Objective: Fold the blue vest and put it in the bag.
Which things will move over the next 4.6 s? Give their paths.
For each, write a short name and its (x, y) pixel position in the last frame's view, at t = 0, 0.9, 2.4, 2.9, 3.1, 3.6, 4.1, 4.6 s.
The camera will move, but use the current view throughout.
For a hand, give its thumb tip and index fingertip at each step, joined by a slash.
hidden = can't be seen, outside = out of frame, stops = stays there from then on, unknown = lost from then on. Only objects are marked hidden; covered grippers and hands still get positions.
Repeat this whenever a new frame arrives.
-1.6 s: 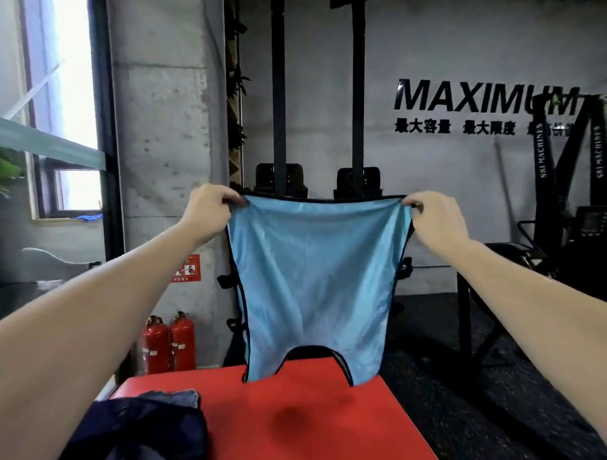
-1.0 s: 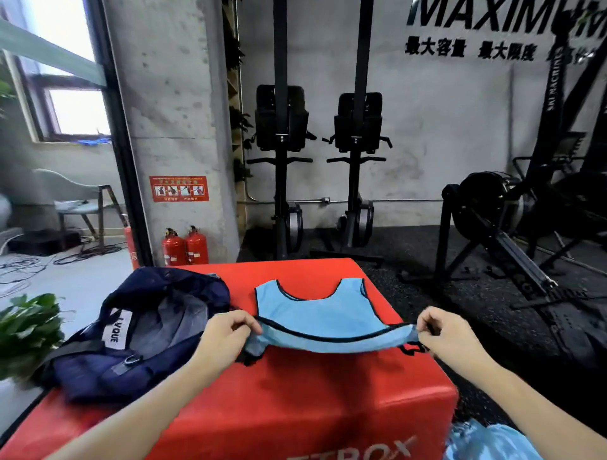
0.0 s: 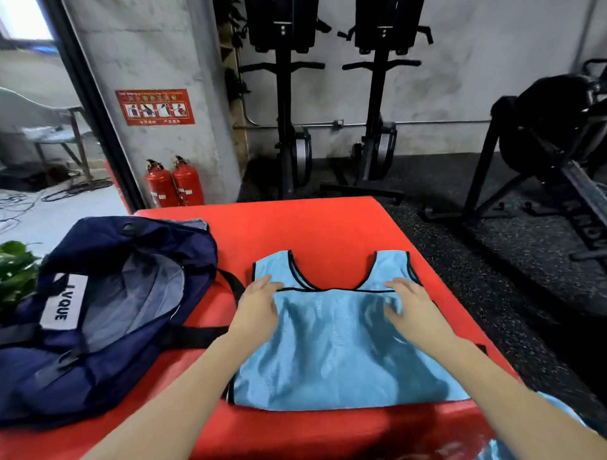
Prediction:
light blue vest with black trim: (341, 340) (339, 357) (346, 355) (352, 355) (352, 354) (348, 348) (353, 346) (346, 329)
left hand: (267, 301)/(280, 283) (295, 312)/(280, 288) (293, 311)/(288, 287) (280, 322)/(272, 310) (280, 319)/(271, 309) (271, 285)/(266, 275) (273, 302)/(260, 300) (268, 288)/(258, 267)
right hand: (386, 313)/(386, 289) (358, 321)/(370, 299) (381, 304)/(389, 289) (414, 309)/(418, 297) (417, 307)/(423, 301) (404, 291)/(412, 279) (411, 293)/(415, 289) (403, 282)/(409, 277)

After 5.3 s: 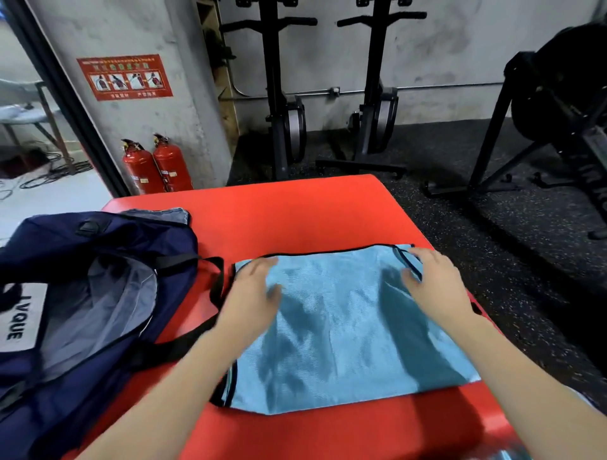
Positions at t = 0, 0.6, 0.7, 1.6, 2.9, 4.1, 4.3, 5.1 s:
light blue vest with black trim: (343, 327) (356, 327) (363, 325) (347, 341) (353, 360) (349, 407) (337, 365) (337, 343)
left hand: (277, 290)/(274, 263) (305, 342)/(284, 303) (301, 323)/(290, 290) (303, 288)/(290, 261) outside/(335, 459) (233, 391)/(243, 387) (246, 317)/(255, 308) (258, 290)/(256, 277)
right hand: (404, 274)/(411, 257) (395, 347)/(407, 308) (388, 357)/(414, 321) (365, 352)/(399, 320) outside/(450, 392) (456, 380)/(464, 385) (422, 317)/(422, 320) (393, 292)/(403, 281)

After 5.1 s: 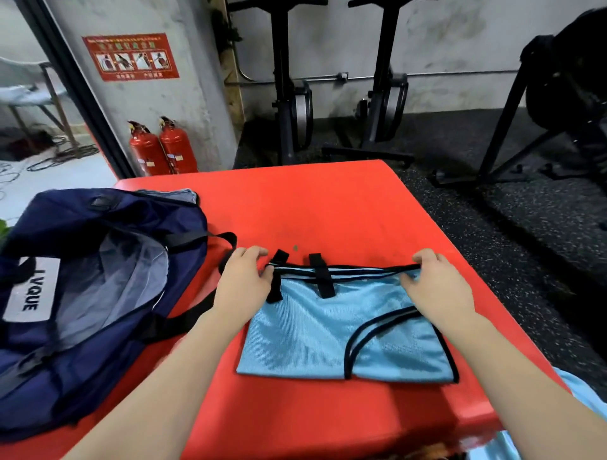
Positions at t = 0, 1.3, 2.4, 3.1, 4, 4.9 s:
light blue vest with black trim: (346, 322) (330, 320) (340, 319) (332, 326) (322, 348) (349, 400)
left hand: (267, 269)/(266, 257) (276, 275)/(283, 261) (324, 341)/(310, 310) (288, 290)/(270, 272) (310, 427)/(307, 384) (279, 434)/(276, 438)
right hand: (404, 274)/(413, 264) (333, 277)/(334, 268) (356, 301)/(364, 265) (368, 346)/(383, 316) outside/(357, 393) (428, 456)/(432, 448)

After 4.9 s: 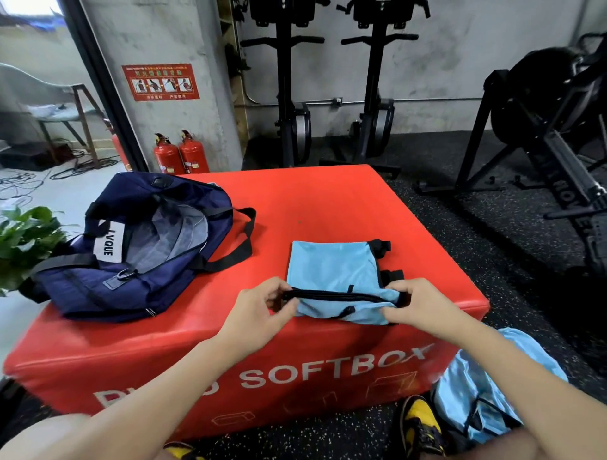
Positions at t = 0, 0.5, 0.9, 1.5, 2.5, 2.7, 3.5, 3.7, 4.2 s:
light blue vest with black trim: (337, 283) (336, 264) (332, 266) (331, 254) (326, 254) (326, 255) (334, 256) (333, 259) (330, 254)
left hand: (294, 303)/(293, 301) (301, 234)/(300, 238) (298, 237)/(295, 241) (352, 276)/(360, 263) (344, 264)/(344, 241) (346, 269)/(353, 238) (303, 256)/(308, 249) (310, 275)/(312, 266) (317, 289)/(314, 279)
right hand: (384, 313)/(387, 311) (368, 246)/(363, 240) (358, 242)/(356, 236) (354, 276)/(372, 289) (367, 257)/(367, 256) (361, 262)/(370, 268) (351, 261)/(361, 253) (349, 262)/(355, 249) (330, 294)/(329, 292)

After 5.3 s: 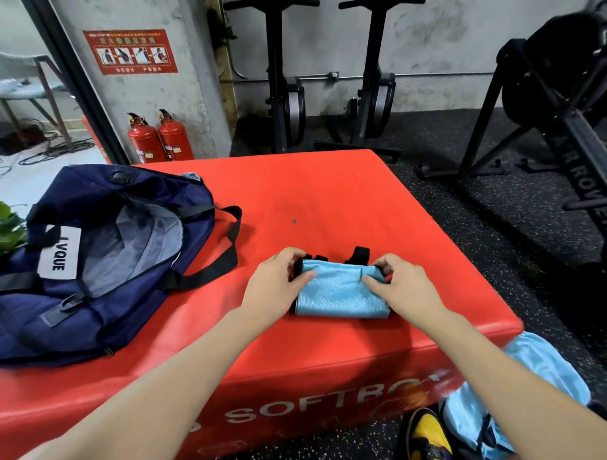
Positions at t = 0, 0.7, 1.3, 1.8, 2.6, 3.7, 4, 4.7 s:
light blue vest with black trim: (341, 288) (339, 283) (350, 293) (346, 293) (226, 266) (115, 222) (104, 221) (105, 233)
left hand: (313, 272)/(306, 256) (327, 278)/(332, 274) (332, 286)/(340, 276) (329, 284)/(337, 274) (204, 274)/(203, 251) (91, 247)/(118, 221) (107, 249)/(104, 213) (101, 249)/(91, 220)
right hand: (364, 279)/(372, 272) (370, 268)/(388, 262) (349, 294)/(361, 285) (355, 290)/(346, 273) (251, 274)/(261, 245) (114, 224)/(114, 215) (101, 225)/(111, 218) (88, 262)/(132, 218)

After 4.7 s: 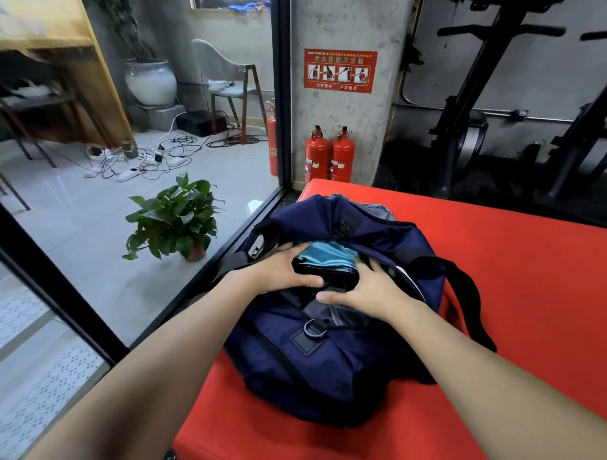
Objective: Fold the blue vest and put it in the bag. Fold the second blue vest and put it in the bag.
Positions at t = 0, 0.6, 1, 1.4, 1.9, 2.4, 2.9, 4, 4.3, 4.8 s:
light blue vest with black trim: (326, 262) (324, 258) (328, 258) (329, 259) (344, 258) (344, 258) hidden hidden hidden hidden
left hand: (322, 280)/(310, 240) (316, 275)/(306, 242) (318, 277)/(311, 245) (322, 282)/(316, 242) (339, 291)/(323, 246) outside unknown
right hand: (318, 297)/(351, 253) (313, 300)/(352, 249) (310, 283)/(355, 245) (317, 295)/(356, 248) (374, 312)/(384, 269) outside unknown

